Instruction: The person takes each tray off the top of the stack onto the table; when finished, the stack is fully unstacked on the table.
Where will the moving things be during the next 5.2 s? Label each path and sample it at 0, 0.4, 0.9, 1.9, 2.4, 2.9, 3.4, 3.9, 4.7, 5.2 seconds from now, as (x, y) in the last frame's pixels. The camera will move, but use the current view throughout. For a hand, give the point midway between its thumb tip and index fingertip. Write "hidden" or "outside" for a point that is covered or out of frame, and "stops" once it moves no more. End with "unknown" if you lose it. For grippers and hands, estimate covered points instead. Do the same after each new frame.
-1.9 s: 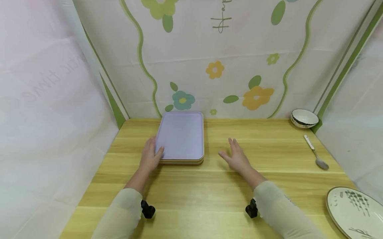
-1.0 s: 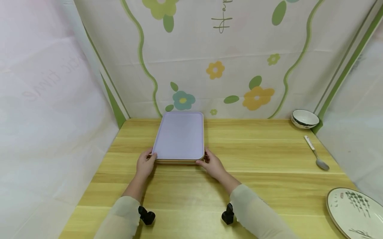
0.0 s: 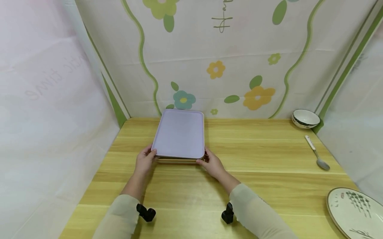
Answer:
purple tray: (180, 133) (178, 131) (151, 129) (130, 143) (131, 143) stops
left hand: (153, 147) (148, 147) (122, 147) (95, 160) (95, 162) (99, 164) (99, 162) (108, 156) (148, 155) (154, 157)

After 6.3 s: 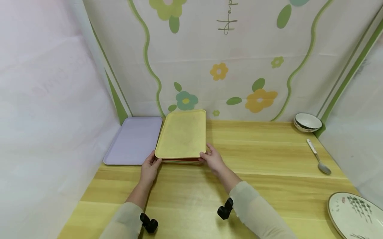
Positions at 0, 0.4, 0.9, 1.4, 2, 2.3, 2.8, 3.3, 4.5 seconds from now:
yellow tray: (183, 133) (191, 134) (206, 132) (223, 135) (233, 140) (232, 142) (231, 141) (229, 142) (226, 143)
right hand: (203, 149) (214, 149) (233, 149) (251, 153) (262, 157) (261, 158) (256, 157) (255, 157) (248, 149)

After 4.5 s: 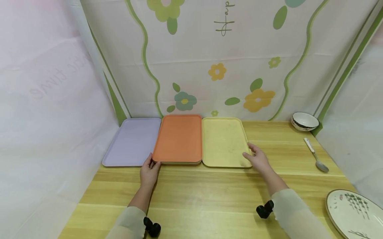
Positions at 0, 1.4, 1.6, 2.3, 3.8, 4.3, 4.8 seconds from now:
orange tray: (179, 138) (177, 137) (177, 136) (185, 134) (260, 134) (282, 139) (284, 141)
right hand: (247, 149) (199, 150) (199, 149) (209, 145) (294, 149) (321, 155) (322, 153)

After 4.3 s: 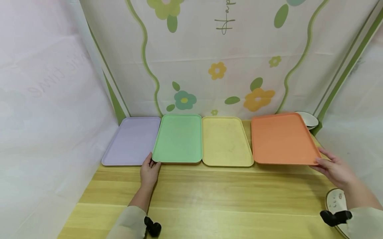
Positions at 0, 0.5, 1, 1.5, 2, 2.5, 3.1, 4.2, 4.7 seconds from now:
orange tray: (283, 139) (284, 141) (278, 140) (275, 139) (273, 142) stops
right hand: (322, 155) (322, 153) (313, 151) (313, 155) (306, 148) (256, 142) (219, 147) (201, 151) (200, 148)

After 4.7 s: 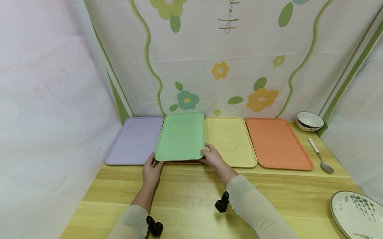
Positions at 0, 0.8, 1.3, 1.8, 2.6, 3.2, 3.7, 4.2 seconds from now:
green tray: (181, 136) (192, 133) (213, 137) (226, 142) (230, 174) (224, 190) (224, 195) hidden
right hand: (203, 148) (219, 144) (248, 146) (263, 148) (263, 158) (253, 163) (247, 165) unknown

